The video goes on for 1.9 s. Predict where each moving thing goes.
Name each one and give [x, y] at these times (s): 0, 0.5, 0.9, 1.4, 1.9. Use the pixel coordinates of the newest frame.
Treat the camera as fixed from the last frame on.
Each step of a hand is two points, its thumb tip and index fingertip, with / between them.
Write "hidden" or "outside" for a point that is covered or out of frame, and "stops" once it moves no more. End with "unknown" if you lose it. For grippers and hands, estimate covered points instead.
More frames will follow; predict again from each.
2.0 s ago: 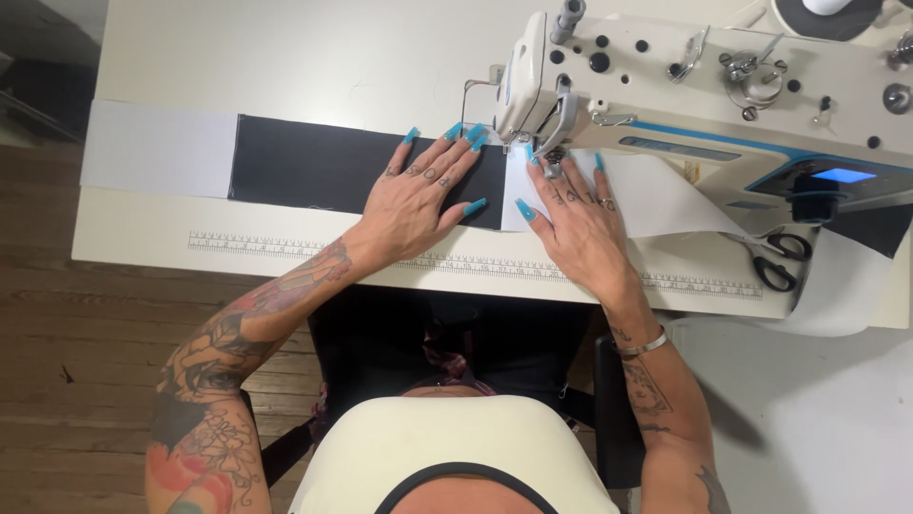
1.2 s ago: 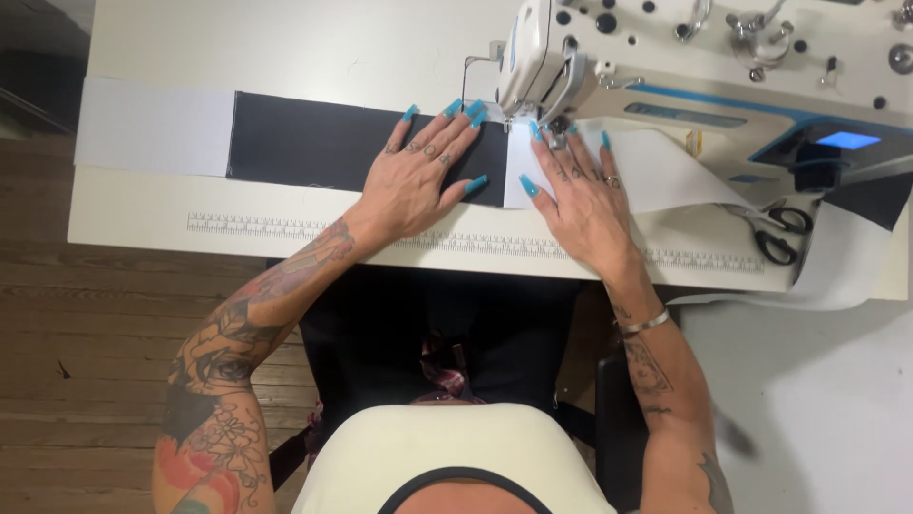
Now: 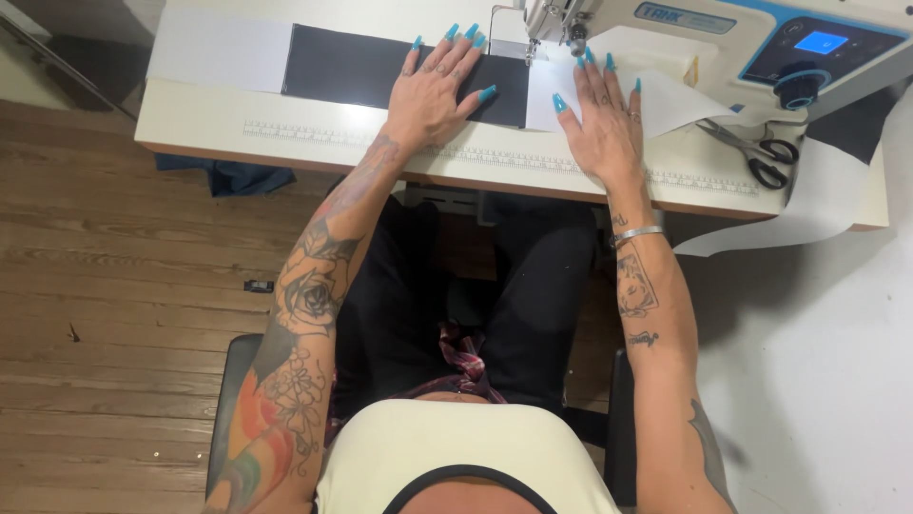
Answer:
black and white fabric strip: [392, 74] [394, 74] [394, 67] [399, 56] [400, 46]
left hand: [489, 90]/[479, 41] [489, 89]/[479, 42] [490, 82]/[480, 36] [490, 71]/[482, 26] [492, 61]/[483, 17]
right hand: [563, 104]/[580, 64] [563, 103]/[580, 64] [561, 92]/[581, 58] [564, 83]/[583, 52] [566, 72]/[586, 42]

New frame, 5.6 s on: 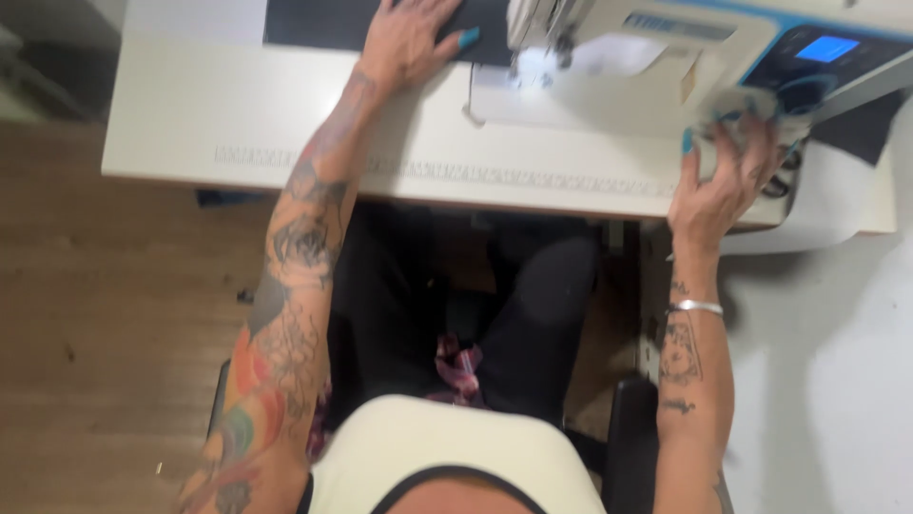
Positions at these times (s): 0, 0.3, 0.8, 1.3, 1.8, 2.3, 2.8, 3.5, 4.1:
black and white fabric strip: [368, 23] [377, 14] [395, 10] [417, 32] [396, 46] [384, 102] [385, 125] [391, 133] [414, 221]
black-handled scissors: [778, 174] [778, 174] [775, 120] [766, 132] [623, 152] [434, 105] [419, 85] [476, 111] [490, 202]
left hand: [469, 34]/outside [473, 37]/outside outside [507, 9]/outside [469, 2]/outside [363, 82]/[367, 118] [367, 100]/[379, 137] [388, 135]/[382, 155] [425, 264]/[394, 285]
right hand: [694, 140]/[709, 123] [696, 144]/[726, 122] [784, 190]/[799, 153] [780, 182]/[789, 165] [602, 221]/[605, 203] [441, 139]/[437, 178] [430, 129]/[447, 160] [481, 153]/[494, 145] [482, 220]/[513, 180]

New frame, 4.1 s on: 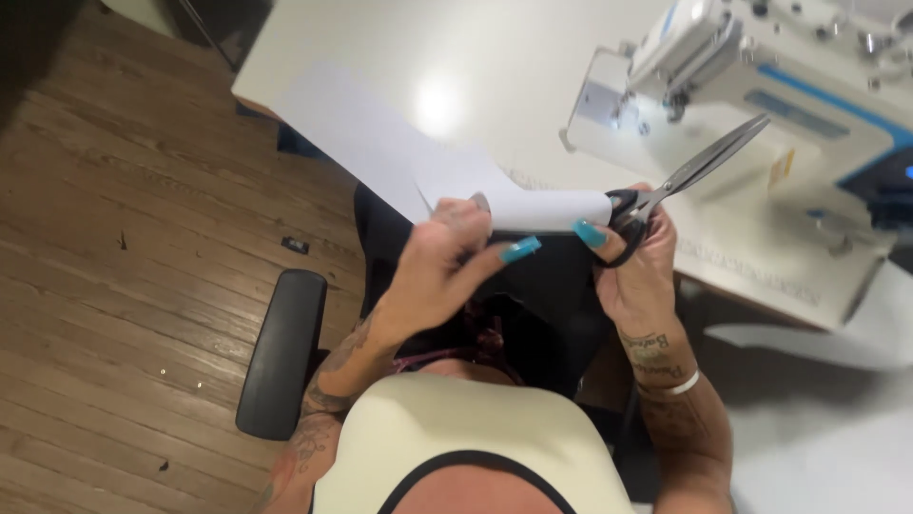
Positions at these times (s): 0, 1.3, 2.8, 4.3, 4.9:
black and white fabric strip: [514, 211] [625, 170] [739, 300] [508, 116] [505, 95]
black-handled scissors: [660, 194] outside outside [728, 235] [662, 194]
left hand: [519, 250]/[480, 261] [494, 133]/[520, 94] [596, 314]/[597, 268] [588, 206]/[618, 172] [573, 159]/[598, 117]
right hand: [572, 230]/[610, 203] [896, 262]/outside outside [719, 265]/[750, 217] [652, 225]/[670, 170]

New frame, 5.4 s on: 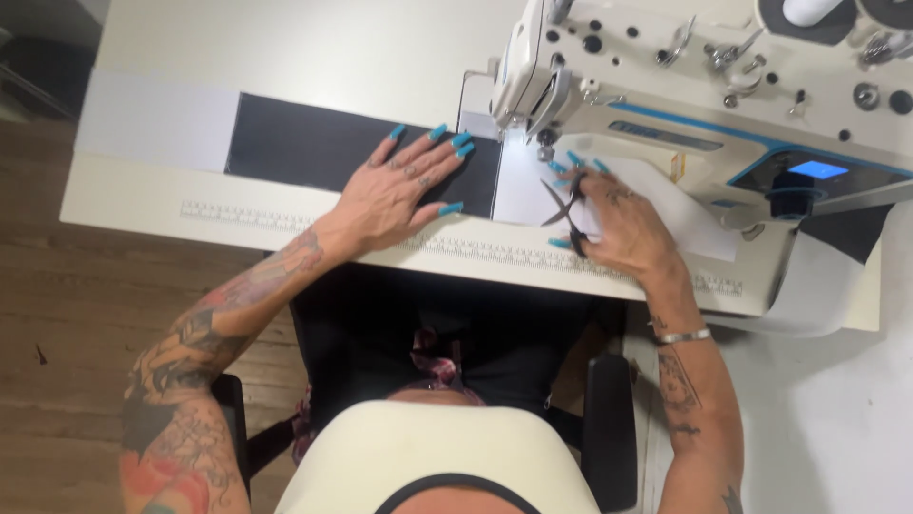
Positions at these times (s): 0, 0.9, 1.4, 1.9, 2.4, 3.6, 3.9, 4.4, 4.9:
black and white fabric strip: [359, 153] [356, 152] [356, 151] [357, 151] [366, 170] [354, 189] [356, 185] stops
black-handled scissors: [568, 210] [566, 207] [564, 204] [567, 209] [642, 289] [741, 291] [738, 296] [742, 290] [735, 255]
left hand: [454, 208]/[468, 153] [448, 204]/[463, 150] [448, 205]/[463, 150] [452, 208]/[466, 151] [485, 255]/[512, 216] [474, 268]/[499, 228] [474, 263]/[500, 225] stops
right hand: [561, 246]/[569, 182] [562, 239]/[569, 180] [563, 235]/[572, 179] [562, 238]/[570, 182] [606, 276]/[691, 277] [688, 279]/[731, 268] [690, 282]/[731, 272] [692, 277]/[735, 271] [697, 250]/[722, 271]

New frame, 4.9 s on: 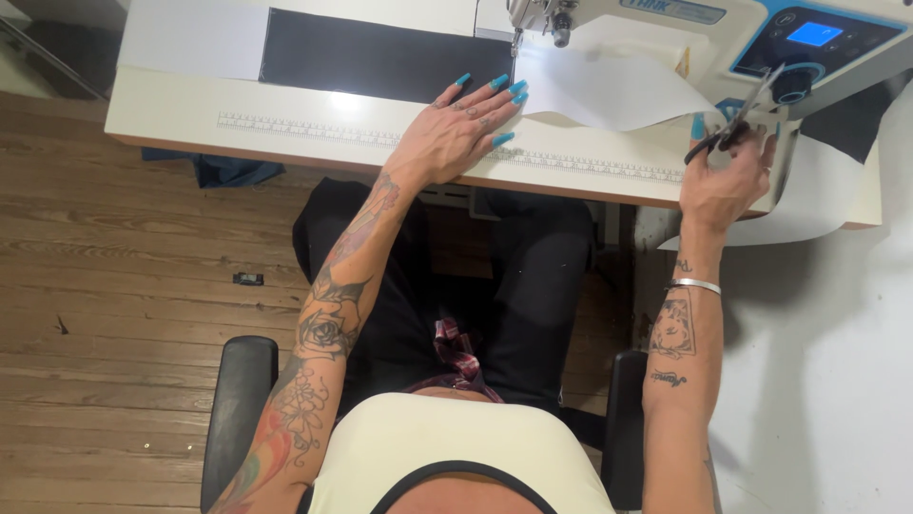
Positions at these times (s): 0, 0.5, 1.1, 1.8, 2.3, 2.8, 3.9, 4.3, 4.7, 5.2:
black and white fabric strip: [388, 60] [388, 66] [386, 69] [388, 64] [400, 56] [391, 67] [331, 127] [333, 123] [304, 90] [302, 119]
black-handled scissors: [738, 121] [723, 135] [735, 118] [747, 161] [699, 203] [650, 143] [509, 152] [521, 141] [536, 117] [547, 43]
left hand: [498, 139]/[519, 99] [497, 142]/[518, 105] [500, 144]/[518, 107] [510, 149]/[523, 107] [514, 121]/[520, 73] [518, 149]/[523, 97] [426, 177]/[448, 169] [426, 177]/[444, 168] [401, 107]/[415, 102] [410, 147]/[414, 134]
right hand: [702, 123]/[727, 142] [698, 123]/[743, 118] [709, 123]/[729, 135] [729, 147]/[765, 138] [662, 215]/[690, 169] [622, 172]/[646, 150] [516, 158]/[543, 182] [525, 165]/[548, 172] [518, 162]/[525, 111] [561, 76]/[496, 91]

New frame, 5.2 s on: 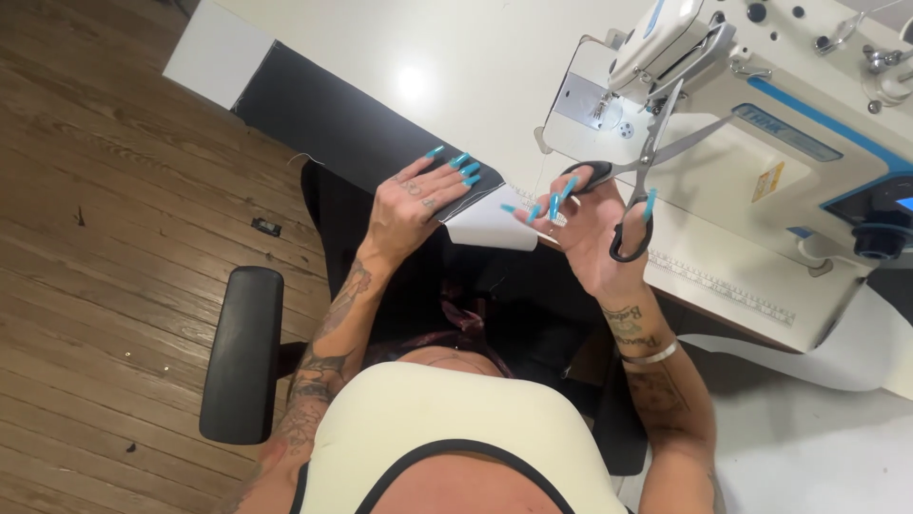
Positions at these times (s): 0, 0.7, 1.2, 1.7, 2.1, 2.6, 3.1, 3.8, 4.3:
black and white fabric strip: [364, 140] [356, 136] [358, 134] [362, 141] [370, 147] [433, 340] outside outside outside
black-handled scissors: [645, 163] [502, 297] [465, 295] [653, 166] [575, 277] [598, 420] outside outside outside
left hand: [464, 198]/[472, 187] [456, 196]/[468, 186] [450, 197]/[471, 185] [452, 211]/[473, 191] [451, 224]/[476, 182] [463, 411]/[492, 406] [401, 343]/[382, 359] outside outside
right hand: [648, 208]/[572, 183] [488, 317]/[484, 249] [472, 290]/[454, 237] [663, 116]/[618, 130] [510, 270]/[562, 257] [527, 421]/[554, 405] outside outside outside

